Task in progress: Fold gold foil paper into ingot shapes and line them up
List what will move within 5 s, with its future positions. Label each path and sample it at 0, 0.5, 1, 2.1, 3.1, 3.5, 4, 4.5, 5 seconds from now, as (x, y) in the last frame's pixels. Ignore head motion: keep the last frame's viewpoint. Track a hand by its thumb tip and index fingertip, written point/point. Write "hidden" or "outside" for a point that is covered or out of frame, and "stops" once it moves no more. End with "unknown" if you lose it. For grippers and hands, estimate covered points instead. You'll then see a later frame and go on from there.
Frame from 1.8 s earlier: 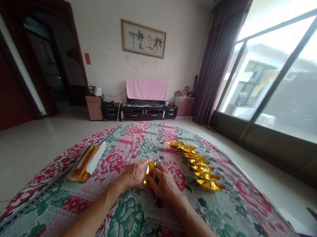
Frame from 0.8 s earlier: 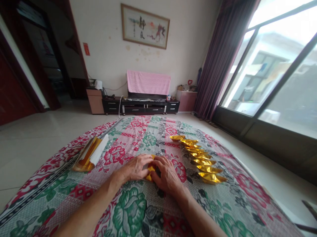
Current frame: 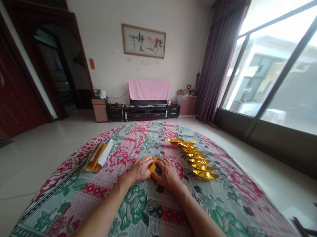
left hand: (147, 170)/(154, 161) (154, 171)/(154, 161) (155, 174)/(154, 161) (156, 182)/(154, 160) (144, 166)/(144, 167) (148, 159)/(148, 158) (146, 169)/(148, 169) (146, 168)/(148, 170) (146, 173)/(147, 171)
right hand: (154, 173)/(154, 163) (157, 165)/(156, 165) (157, 161)/(157, 160) (160, 160)/(156, 161) (153, 167)/(152, 168) (153, 167)/(150, 169) (155, 171)/(151, 169) (153, 170)/(150, 170) (154, 173)/(151, 173)

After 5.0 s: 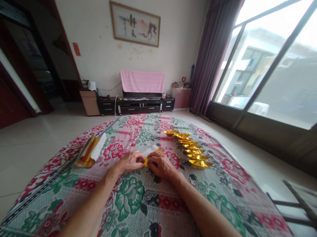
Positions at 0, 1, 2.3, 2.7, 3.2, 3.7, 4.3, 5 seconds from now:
left hand: (143, 165)/(144, 163) (142, 164)/(144, 164) (142, 165)/(144, 164) (144, 160)/(143, 163) (141, 161)/(144, 161) (143, 157)/(143, 160) stops
right hand: (151, 165)/(148, 165) (150, 162)/(148, 164) (147, 162)/(148, 165) (149, 161)/(148, 162) (151, 158)/(151, 162) stops

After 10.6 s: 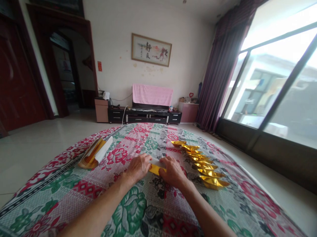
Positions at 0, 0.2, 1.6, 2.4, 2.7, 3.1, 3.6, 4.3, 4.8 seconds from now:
left hand: (149, 163)/(151, 162) (151, 164)/(152, 165) (152, 165)/(156, 168) (150, 168)/(154, 170) (149, 171)/(154, 172) (152, 172)/(154, 171) (155, 169)/(155, 171) stops
right hand: (162, 169)/(160, 163) (162, 169)/(160, 162) (161, 167)/(162, 156) (162, 179)/(157, 178) (164, 177)/(157, 178) (167, 175)/(159, 175) (162, 180)/(159, 177) (164, 177)/(160, 177) (163, 178)/(160, 174)

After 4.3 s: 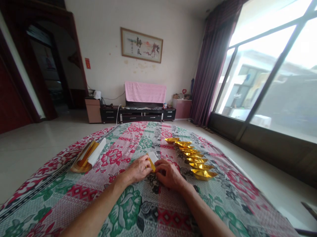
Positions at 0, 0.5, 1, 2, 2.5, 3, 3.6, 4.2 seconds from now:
right hand: (158, 173)/(155, 174) (158, 174)/(154, 171) (156, 172)/(154, 174) (157, 167)/(154, 164) (161, 169)/(156, 166) (164, 170)/(156, 168) (164, 172)/(155, 165) (164, 172)/(156, 168)

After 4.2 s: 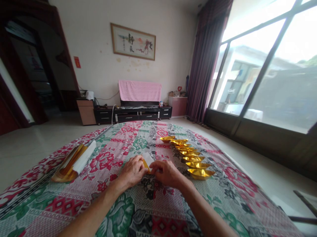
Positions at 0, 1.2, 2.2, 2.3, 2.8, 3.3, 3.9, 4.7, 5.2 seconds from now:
right hand: (159, 174)/(150, 170) (160, 176)/(149, 177) (160, 176)/(150, 177) (160, 177)/(150, 177) (159, 177)/(150, 179) (159, 177)/(150, 178) (154, 179)/(144, 175) (158, 176)/(147, 172) (158, 175)/(150, 178)

